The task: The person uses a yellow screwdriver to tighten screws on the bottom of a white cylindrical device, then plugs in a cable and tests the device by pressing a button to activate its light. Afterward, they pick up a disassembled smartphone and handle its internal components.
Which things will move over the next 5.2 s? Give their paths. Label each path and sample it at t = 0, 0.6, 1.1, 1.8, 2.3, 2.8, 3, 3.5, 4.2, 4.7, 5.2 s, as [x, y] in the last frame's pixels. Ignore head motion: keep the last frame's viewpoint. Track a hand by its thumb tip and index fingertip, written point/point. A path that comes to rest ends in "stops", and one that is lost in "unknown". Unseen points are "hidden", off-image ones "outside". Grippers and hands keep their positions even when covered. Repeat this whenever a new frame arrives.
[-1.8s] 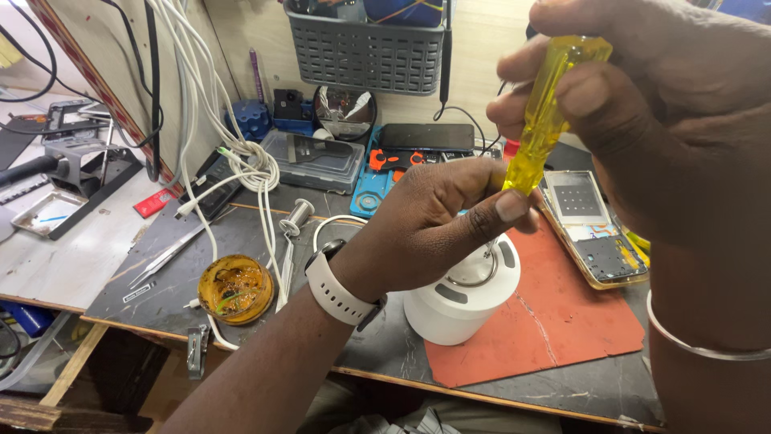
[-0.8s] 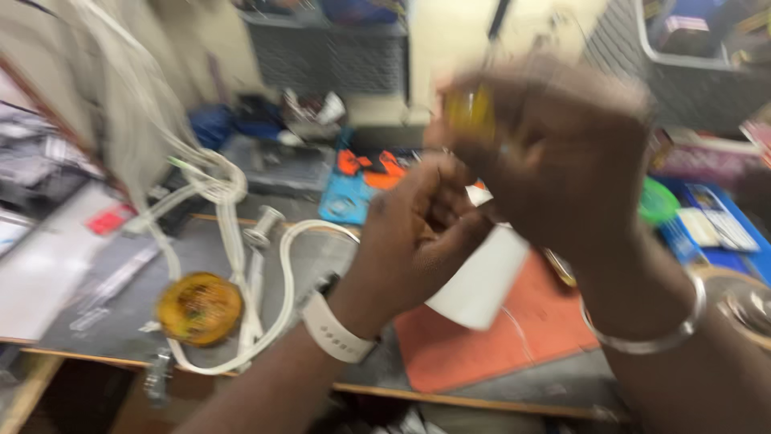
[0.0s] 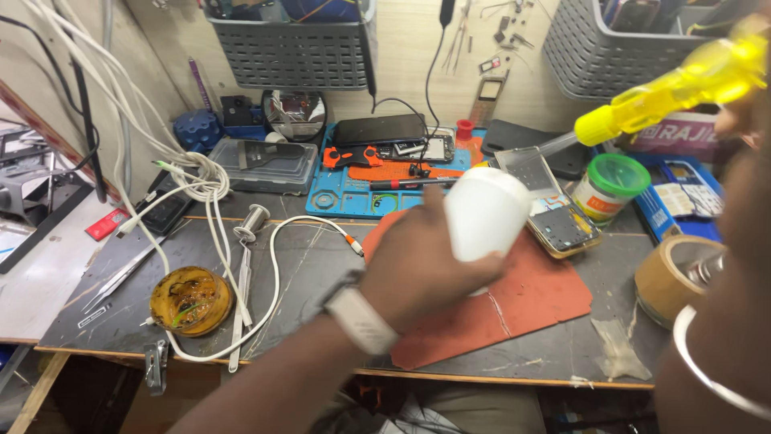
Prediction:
yellow screwdriver: [632, 111] [557, 294] [535, 315] [518, 293] [504, 285] [488, 332] [489, 337] [490, 338] [482, 339] [487, 333] [478, 325]
white cylindrical lamp device: [484, 219] [409, 272] [387, 249] [386, 246] [392, 247] [396, 255] stops
left hand: [507, 263]/[444, 199] [386, 325]/[416, 215] [359, 286]/[390, 204] [357, 284]/[396, 201] [386, 293]/[401, 198] [370, 292]/[409, 205] [371, 288]/[412, 203] [367, 294]/[409, 212] [373, 302]/[409, 212] stops
right hand: [702, 80]/[730, 69] [609, 322]/[645, 316] [577, 334]/[586, 311] [553, 311]/[563, 290] [521, 305]/[538, 284] [494, 355]/[504, 322] [497, 363]/[505, 335] [499, 361]/[504, 344] [493, 358]/[500, 356] [498, 358]/[512, 353] [484, 352]/[497, 323]

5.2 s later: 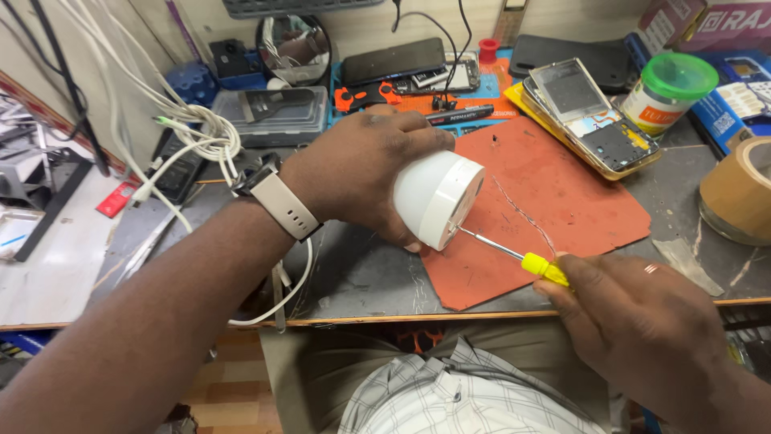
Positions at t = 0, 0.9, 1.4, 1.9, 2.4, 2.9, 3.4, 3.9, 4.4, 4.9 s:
yellow screwdriver: [538, 266] [541, 260] [541, 257] [537, 267] [543, 258] [542, 256] [536, 262] [545, 246] [540, 243] [544, 257]
left hand: [409, 254]/[447, 148] [416, 256]/[442, 146] [413, 256]/[441, 144] [413, 253]/[442, 149] [420, 251]/[447, 145] [418, 248]/[443, 141] [423, 250]/[443, 141] [420, 252]/[443, 143] [419, 244]/[438, 142] [427, 259]/[450, 142]
right hand: [548, 294]/[562, 262] [548, 288]/[568, 262] [548, 287]/[565, 257] [550, 266]/[559, 281] [556, 286]/[570, 262] [555, 279]/[569, 257] [553, 275]/[548, 279] [562, 273]/[572, 242] [561, 265]/[576, 245] [563, 267]/[562, 276]

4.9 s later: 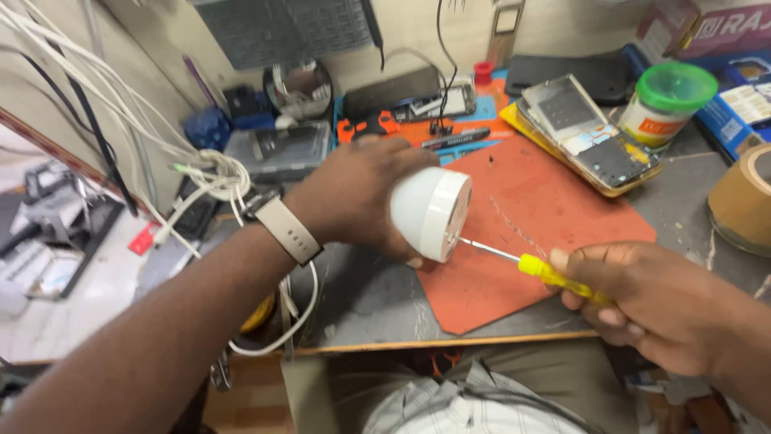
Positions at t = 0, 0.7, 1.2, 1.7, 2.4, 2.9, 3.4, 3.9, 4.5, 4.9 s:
yellow screwdriver: [536, 268] [530, 265] [527, 251] [535, 250] [530, 241] [536, 234] [526, 197] [557, 224] stops
white cylindrical lamp device: [428, 212] [420, 207] [420, 204] [423, 198] [426, 195] [425, 189] [365, 170] [421, 248] [426, 240] [433, 243]
tangled white charging cable: [219, 177] [219, 177] [219, 177] [219, 177] [219, 177] [219, 177] [219, 177] [219, 177] [219, 177] [203, 181]
left hand: [418, 270]/[436, 160] [409, 267]/[426, 160] [407, 264]/[425, 158] [410, 261]/[426, 158] [416, 253]/[431, 149] [423, 246]/[427, 147] [391, 209]/[357, 130] [459, 302]/[360, 226] [123, 266]/[88, 261] [201, 234]/[198, 220]
right hand: [552, 276]/[554, 286] [544, 268]/[546, 281] [546, 282]/[554, 252] [548, 273]/[560, 255] [535, 250]/[544, 264] [543, 252]/[559, 243] [540, 216]/[553, 198] [424, 286]/[458, 182] [422, 298]/[472, 190] [422, 299]/[478, 192]

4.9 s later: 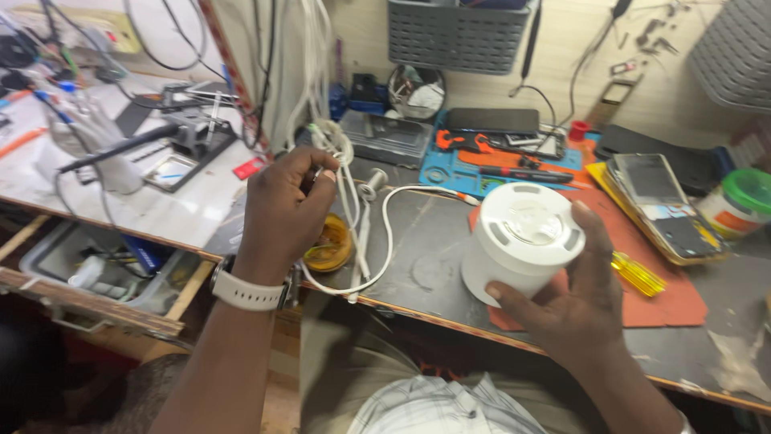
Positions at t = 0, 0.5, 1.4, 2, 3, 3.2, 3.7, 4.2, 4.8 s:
white cylindrical lamp device: [522, 244] [505, 240] [490, 211] [485, 209] [481, 213] [482, 204] [488, 198] [489, 198] [494, 192]
tangled white charging cable: [328, 145] [374, 173] [365, 165] [371, 172] [371, 161] [366, 163] [359, 165] stops
left hand: [333, 180]/[333, 169] [449, 230]/[452, 211] [417, 205]/[405, 199] [426, 220]/[420, 205] [406, 200]/[400, 196] [417, 204]/[406, 194] [426, 212]/[417, 202] [427, 210]/[416, 202] [432, 209]/[419, 203]
right hand: [493, 290]/[579, 211] [480, 292]/[564, 204] [465, 223]/[529, 166] [457, 220]/[528, 171] [466, 251]/[510, 162] [458, 236]/[511, 159] [456, 233]/[519, 154] [457, 235]/[519, 152] [461, 232]/[525, 150]

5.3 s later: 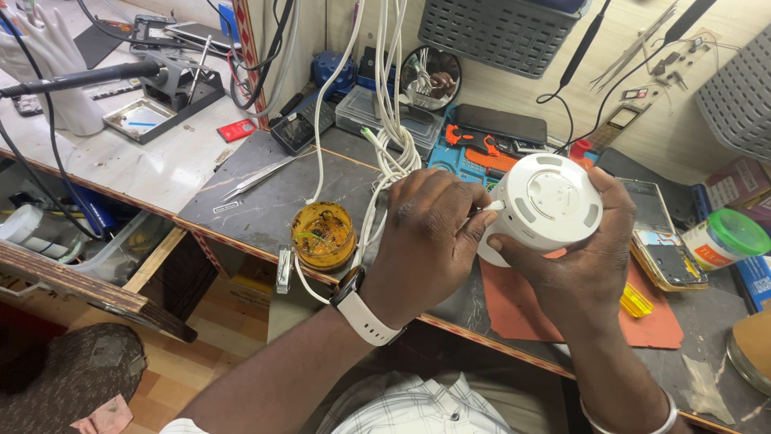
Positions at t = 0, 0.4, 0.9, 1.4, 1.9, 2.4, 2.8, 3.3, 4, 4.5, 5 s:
white cylindrical lamp device: [543, 210] [545, 212] [542, 213] [531, 216] [520, 213] [521, 212] [519, 208] [518, 210] [522, 207] stops
left hand: [491, 217]/[481, 207] [494, 216]/[483, 207] [495, 217]/[486, 209] [501, 258]/[476, 193] [504, 246]/[481, 192] [505, 246]/[481, 193] [494, 240]/[478, 188] [482, 230]/[472, 178] [482, 228]/[470, 184] [482, 218]/[468, 199] [484, 211]/[475, 203]
right hand: [494, 246]/[589, 176] [494, 247]/[596, 177] [493, 246]/[590, 177] [502, 251]/[565, 178] [495, 243]/[554, 178] [495, 244]/[555, 177] [492, 253]/[555, 170] [488, 254]/[558, 169] stops

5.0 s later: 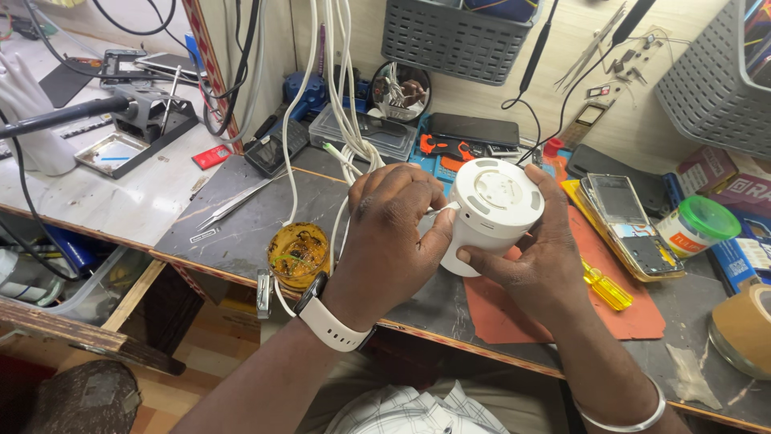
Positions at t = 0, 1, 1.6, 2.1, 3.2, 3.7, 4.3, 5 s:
left hand: [449, 218]/[439, 211] [455, 190]/[451, 168] [455, 200]/[463, 178] [451, 198]/[462, 176] [483, 287]/[460, 237] [462, 246]/[430, 200] [485, 283]/[417, 228] [466, 295]/[436, 240]
right hand: [463, 257]/[525, 172] [467, 258]/[533, 172] [466, 259]/[532, 175] [467, 258]/[534, 174] [470, 260]/[535, 174] [586, 196]/[528, 174] [500, 244]/[534, 166] [469, 255]/[516, 165]

